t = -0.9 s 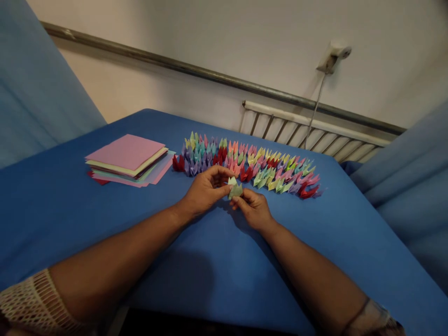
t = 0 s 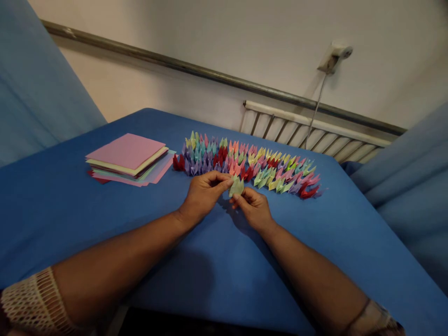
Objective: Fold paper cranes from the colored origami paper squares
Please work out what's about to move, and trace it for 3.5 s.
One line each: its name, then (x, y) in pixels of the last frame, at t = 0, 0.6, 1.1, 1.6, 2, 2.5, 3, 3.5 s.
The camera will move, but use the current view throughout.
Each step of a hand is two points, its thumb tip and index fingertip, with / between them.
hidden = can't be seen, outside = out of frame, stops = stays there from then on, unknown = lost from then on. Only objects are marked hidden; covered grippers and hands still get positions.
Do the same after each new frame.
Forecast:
left hand: (235, 181)/(232, 182) (236, 182)/(231, 183) (242, 188)/(240, 189) (242, 189)/(239, 189) (244, 191)/(241, 194) (244, 194)/(240, 197) (245, 191)/(243, 194) (245, 191)/(243, 194)
right hand: (233, 195)/(232, 200) (234, 193)/(233, 198) (232, 197)/(230, 203) (242, 188)/(241, 184) (241, 189)/(240, 189) (245, 193)/(238, 189) stops

